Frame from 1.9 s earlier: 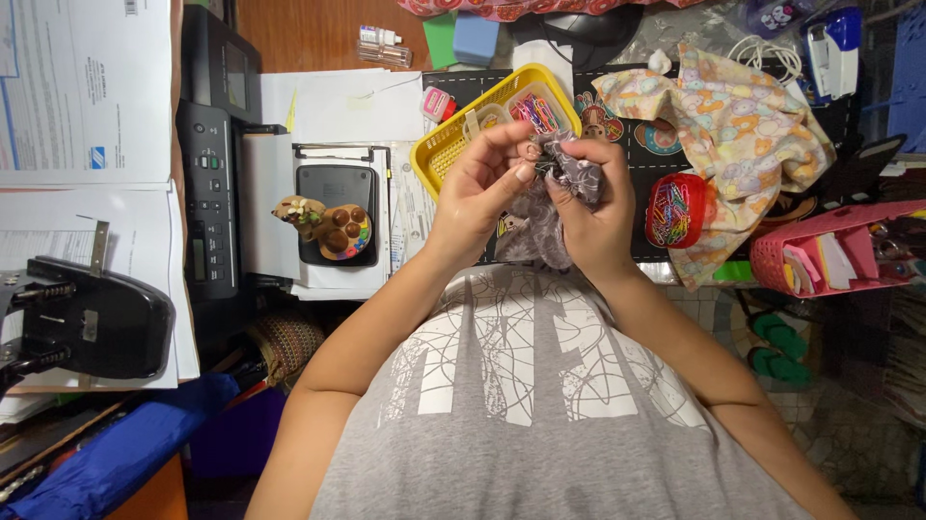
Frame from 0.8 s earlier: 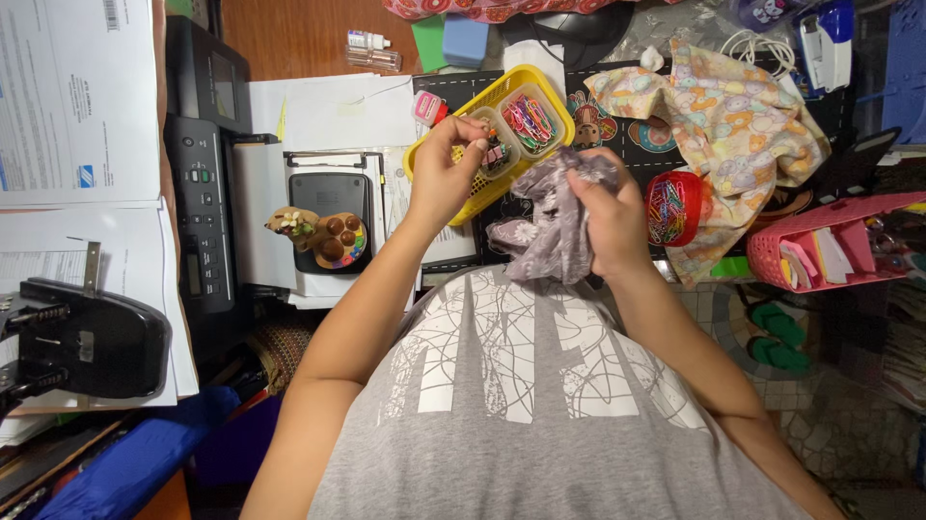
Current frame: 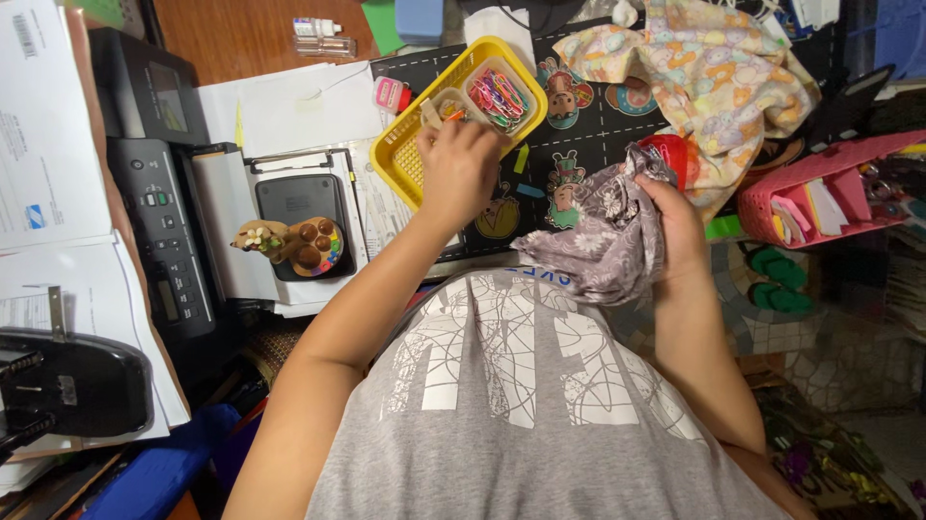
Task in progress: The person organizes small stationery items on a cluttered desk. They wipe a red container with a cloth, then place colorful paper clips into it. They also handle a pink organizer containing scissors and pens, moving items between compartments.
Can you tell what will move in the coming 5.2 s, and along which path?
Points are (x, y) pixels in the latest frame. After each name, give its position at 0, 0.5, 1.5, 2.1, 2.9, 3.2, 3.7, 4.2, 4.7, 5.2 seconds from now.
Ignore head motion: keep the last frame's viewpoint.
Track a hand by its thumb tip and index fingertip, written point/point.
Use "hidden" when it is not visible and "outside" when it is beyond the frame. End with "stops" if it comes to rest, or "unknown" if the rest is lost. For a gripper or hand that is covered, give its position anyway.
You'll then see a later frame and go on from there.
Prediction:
gray floral cloth: (608, 238) (629, 262) (589, 214) (545, 179) (541, 222) (547, 215) (569, 237) (610, 280) (565, 254) (578, 228)
blue binder clip: (531, 191) (533, 189) (536, 187) (493, 189) hidden hidden (450, 129) stops
left hand: (492, 152)/(503, 143) (529, 185)/(530, 180) (534, 210)/(516, 176) (487, 211)/(460, 174) (420, 115)/(429, 102) (430, 114)/(435, 102) (467, 153)/(476, 141) (503, 171)/(494, 161) (550, 209)/(541, 197) (529, 211)/(518, 202)
right hand: (647, 179)/(632, 168) (656, 210)/(646, 196) (601, 155)/(594, 142) (562, 105)/(545, 112) (551, 151)/(533, 156) (554, 163)/(541, 153) (572, 236)/(568, 182) (607, 270)/(590, 231) (578, 207)/(564, 197) (580, 173)/(564, 180)

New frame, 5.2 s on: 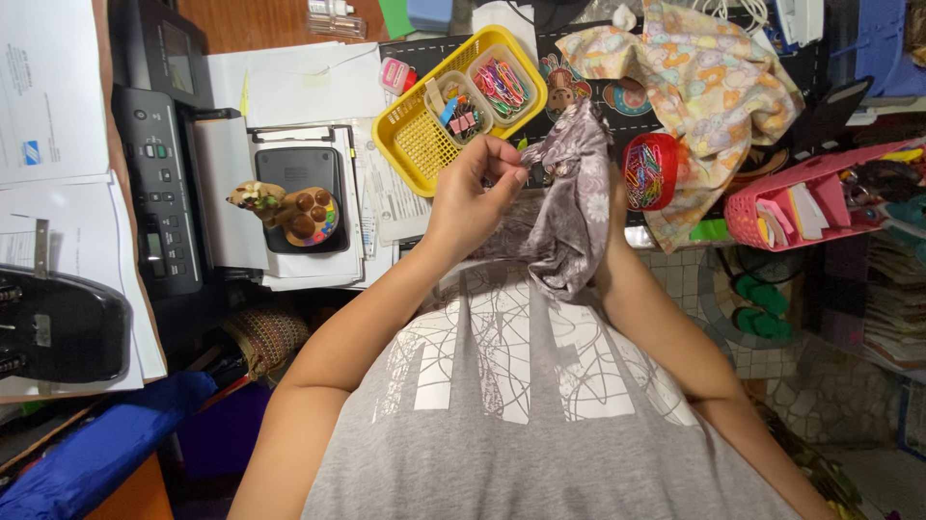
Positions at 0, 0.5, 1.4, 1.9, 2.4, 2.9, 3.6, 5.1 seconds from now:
gray floral cloth: (569, 202) (520, 190) (530, 203) (536, 216) (575, 254) (596, 262) (599, 239) (495, 212)
yellow-green binder clip: (522, 146) (522, 146) (522, 146) (522, 146) hidden hidden (568, 169) (435, 122)
black binder clip: (524, 163) (500, 154) (465, 93) (474, 123) (474, 123) (474, 123) (474, 123) hidden
left hand: (523, 172)/(513, 163) (505, 162)/(501, 145) (457, 103)/(453, 81) (454, 114)/(467, 95) (528, 164)/(535, 153) (538, 167)/(536, 159) (561, 176)/(556, 166) (420, 120)/(429, 115)
right hand: (574, 147)/(558, 154) (522, 149)/(533, 147) (547, 156)/(548, 131) (557, 171)/(552, 156) (606, 216)/(599, 204) (617, 222)/(608, 212) (623, 199)/(620, 177) (494, 176)/(493, 174)

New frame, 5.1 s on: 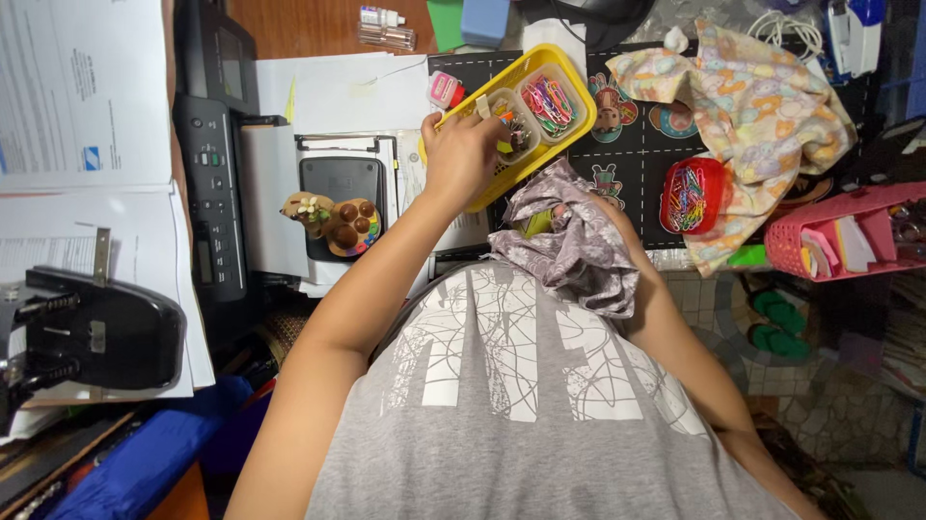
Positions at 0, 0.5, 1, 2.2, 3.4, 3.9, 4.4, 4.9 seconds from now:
gray floral cloth: (569, 243) (583, 248) (603, 253) (625, 248) (571, 237) (614, 279) (614, 278) (604, 249)
yellow-green binder clip: (503, 146) hidden hidden (504, 125) stops
small pink binder clip: hidden hidden hidden (637, 188) (517, 136) stops
small dark binder clip: hidden hidden hidden hidden hidden hidden (602, 219) (592, 203)
left hand: (491, 144)/(501, 140) (492, 123)/(507, 112) (520, 125)/(532, 116) (634, 191)/(632, 197) (514, 145)/(513, 143) (579, 223)/(586, 205) (596, 223)/(598, 225) (597, 214)/(607, 199)
right hand: (571, 208)/(567, 204) (585, 210)/(579, 204) (594, 214)/(586, 207) (647, 200)/(653, 198) (596, 197)/(590, 197) (646, 242)/(650, 223) (631, 241)/(635, 225) (613, 210)/(626, 210)

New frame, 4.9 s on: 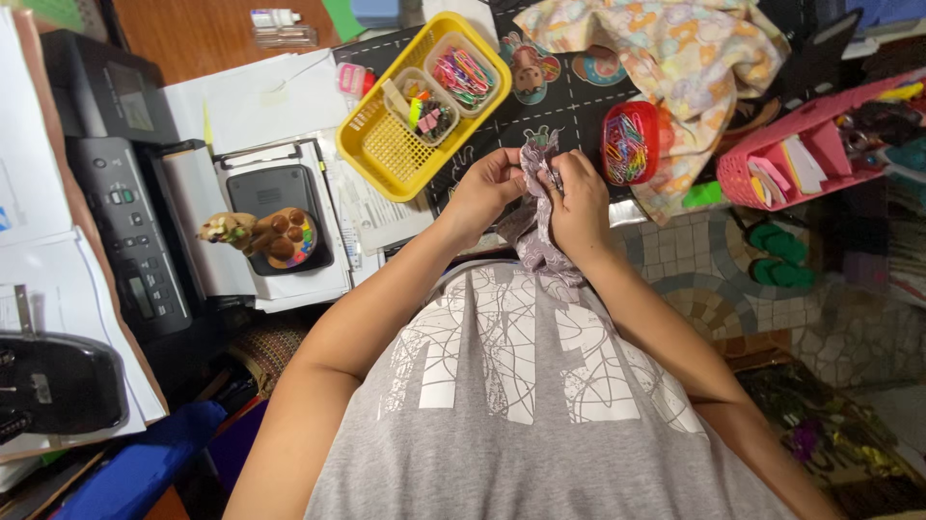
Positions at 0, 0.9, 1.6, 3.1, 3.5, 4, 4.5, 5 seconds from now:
gray floral cloth: (538, 214) (504, 175) (494, 163) (447, 173) (446, 174) (453, 180) (457, 200) (573, 252)
clear tub of binder clips: (422, 107) (422, 107) (412, 104) (370, 114) (379, 122) (375, 125) (396, 119) (447, 117)
small dark binder clip: (522, 169) (435, 110) hidden hidden hidden hidden hidden hidden
left hand: (529, 180)/(537, 163) (416, 105)/(420, 103) (415, 124)/(407, 111) (364, 124)/(359, 79) (363, 104)/(364, 102) (365, 127)/(355, 107) (414, 160)/(379, 92) (517, 189)/(528, 143)
right hand: (539, 173)/(552, 170) (512, 117)/(506, 111) (490, 101)/(489, 96) (419, 136)/(406, 97) (420, 140)/(409, 103) (436, 145)/(415, 111) (449, 168)/(433, 113) (573, 220)/(598, 177)

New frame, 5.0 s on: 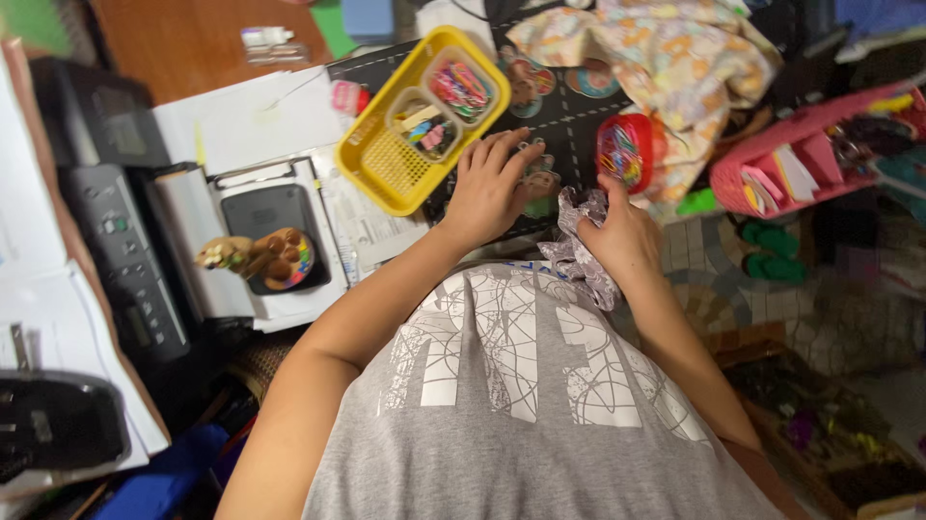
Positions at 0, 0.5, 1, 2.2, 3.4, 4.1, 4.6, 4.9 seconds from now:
gray floral cloth: (582, 248) (605, 239) (616, 219) (501, 172) (499, 233) (486, 209) (501, 219) (574, 190)
red plastic container: (625, 153) (579, 163) (553, 165) (428, 154) (448, 185) (451, 169) (462, 148) (453, 177)
bunch of colorful paper clips: (619, 155) (579, 167) hidden (586, 173) stops
left hand: (527, 190)/(538, 145) (575, 181)/(569, 118) (538, 188)/(531, 154) (450, 185)/(465, 146) (454, 190)/(448, 178) (428, 189)/(462, 164) (468, 177)/(436, 130) (420, 195)/(442, 137)
right hand: (580, 217)/(603, 174) (619, 217)/(619, 193) (613, 176)/(597, 173) (473, 266)/(473, 205) (490, 266)/(481, 248) (496, 169)/(494, 180) (499, 208)/(506, 183) (627, 134)/(590, 135)

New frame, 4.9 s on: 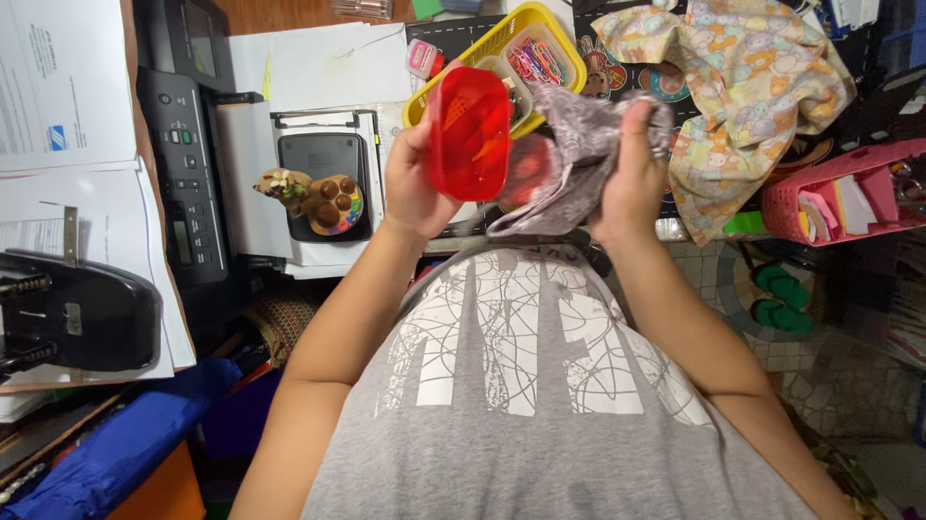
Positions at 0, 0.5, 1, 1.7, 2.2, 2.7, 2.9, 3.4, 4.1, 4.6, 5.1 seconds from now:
gray floral cloth: (582, 159) (523, 174) (526, 196) (535, 217) (547, 220) (573, 222) (630, 164) (627, 163) (603, 251) (712, 133) (712, 121)
red plastic container: (469, 134) (488, 132) (493, 146) (513, 139) (535, 134) (556, 162) (588, 174) (590, 192) (637, 175) (547, 176) (531, 176)
left hand: (427, 122)/(461, 73) (508, 138)/(508, 107) (516, 150)/(512, 126) (524, 132)/(527, 110) (534, 107)/(537, 93) (559, 133)/(574, 117) (572, 141)/(562, 129) (588, 164)/(584, 150) (635, 133)/(628, 111) (539, 160)/(538, 134) (522, 177)/(498, 147)
right hand: (644, 108)/(608, 105) (508, 186)/(538, 133) (532, 175)/(540, 134) (550, 182)/(540, 164) (574, 195)/(563, 176) (594, 123)/(590, 96) (663, 113)/(608, 105) (654, 140)/(631, 128) (645, 158)/(624, 136) (695, 123)/(723, 97) (614, 154)/(628, 133)

